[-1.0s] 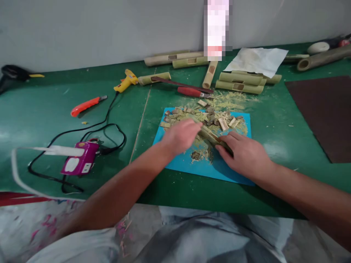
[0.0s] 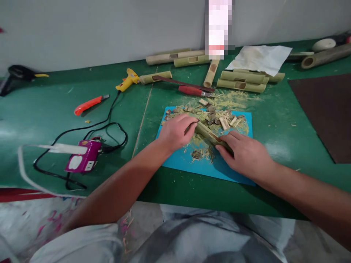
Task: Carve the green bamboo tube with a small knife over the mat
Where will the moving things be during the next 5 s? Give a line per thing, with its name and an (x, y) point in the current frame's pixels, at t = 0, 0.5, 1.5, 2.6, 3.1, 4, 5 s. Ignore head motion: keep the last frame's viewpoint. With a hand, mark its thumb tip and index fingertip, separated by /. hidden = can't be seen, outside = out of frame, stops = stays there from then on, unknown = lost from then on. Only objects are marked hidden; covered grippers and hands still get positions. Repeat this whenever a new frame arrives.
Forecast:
left hand: (194, 124)/(197, 122) (194, 127)/(199, 121) (200, 130)/(202, 127) (201, 132)/(202, 130) (198, 131)/(200, 128) (199, 131)/(201, 127) (195, 129)/(198, 125)

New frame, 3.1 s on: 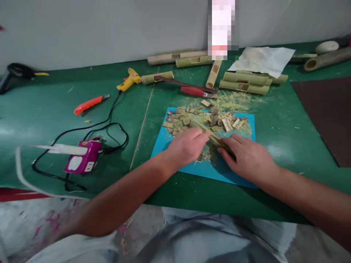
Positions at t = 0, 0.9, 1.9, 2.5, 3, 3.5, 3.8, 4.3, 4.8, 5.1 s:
small thin knife blade: hidden hidden hidden (183, 125) (189, 137) (194, 145) hidden hidden hidden hidden
left hand: (201, 132)/(202, 129) (202, 132)/(203, 128) (197, 131)/(200, 126) (189, 125)/(193, 124) (197, 137)/(201, 137) (193, 144)/(199, 142) (197, 142)/(202, 142) stops
right hand: (219, 149)/(222, 146) (220, 149)/(222, 147) (220, 149)/(222, 147) (234, 144)/(227, 137) (236, 143)/(228, 130) (221, 144)/(219, 137) stops

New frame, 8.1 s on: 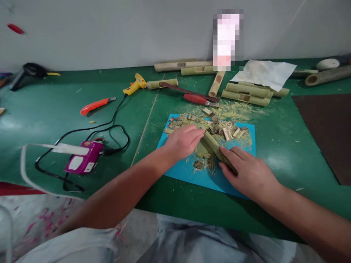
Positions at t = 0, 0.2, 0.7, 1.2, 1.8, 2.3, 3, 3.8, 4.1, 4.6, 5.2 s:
left hand: (203, 135)/(205, 133) (205, 138)/(207, 136) (198, 132)/(200, 129) (197, 127)/(199, 133) (197, 127)/(202, 126) (199, 131)/(201, 128) (199, 130)/(202, 128) (200, 131)/(202, 130) (202, 133)/(204, 133) (203, 138)/(204, 136) (205, 140)/(206, 136)

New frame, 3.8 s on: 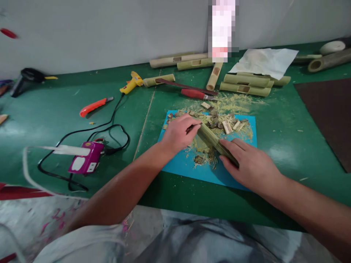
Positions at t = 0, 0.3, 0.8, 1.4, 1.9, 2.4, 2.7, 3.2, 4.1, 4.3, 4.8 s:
left hand: (199, 126)/(201, 125) (201, 128)/(203, 128) (203, 133)/(204, 131) (204, 135)/(206, 131) (202, 134)/(207, 128) (199, 128)/(203, 117) (199, 128)/(202, 124) (198, 128)/(202, 124) (195, 128)/(196, 128) (193, 133)/(195, 132) (196, 132)/(200, 130)

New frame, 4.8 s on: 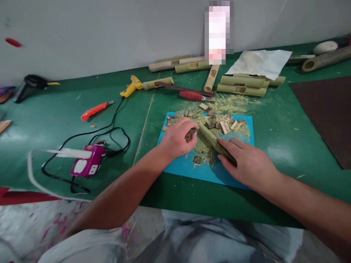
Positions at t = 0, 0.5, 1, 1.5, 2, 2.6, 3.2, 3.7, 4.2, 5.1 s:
small thin knife blade: (194, 131) (192, 126) (189, 125) (186, 124) (183, 127) (179, 146) (189, 153) hidden hidden hidden
left hand: (194, 133)/(198, 130) (198, 125)/(199, 124) (195, 128)/(199, 126) (189, 125)/(195, 122) (188, 129)/(191, 128) (189, 146)/(192, 145) (187, 154)/(194, 151) stops
right hand: (221, 154)/(217, 142) (221, 154)/(217, 142) (221, 155)/(217, 142) (223, 155)/(218, 143) (227, 148)/(222, 138) (227, 148)/(220, 144) (223, 152)/(221, 146) stops

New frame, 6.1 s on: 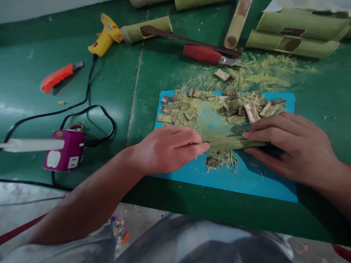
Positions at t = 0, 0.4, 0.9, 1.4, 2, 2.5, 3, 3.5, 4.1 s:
green bamboo tube: (236, 143) (235, 143) (232, 143) (232, 142) (232, 136) (236, 140) (234, 139) (233, 140) (231, 138)
small thin knife blade: hidden (184, 149) (191, 137) (194, 134) (188, 131) (191, 135) (196, 129) (194, 123) (193, 114)
left hand: (197, 150)/(202, 150) (199, 144)/(207, 143) (199, 139)/(201, 141) (198, 137)/(201, 131) (195, 126)/(201, 130) (198, 128)/(202, 130) (201, 129)/(205, 125) (200, 124)/(206, 116) (201, 123)/(197, 106)
right hand: (247, 147)/(246, 138) (246, 147)/(246, 138) (243, 148)/(238, 141) (241, 148)/(239, 139) (249, 146)/(242, 134) (246, 149)/(241, 139) stops

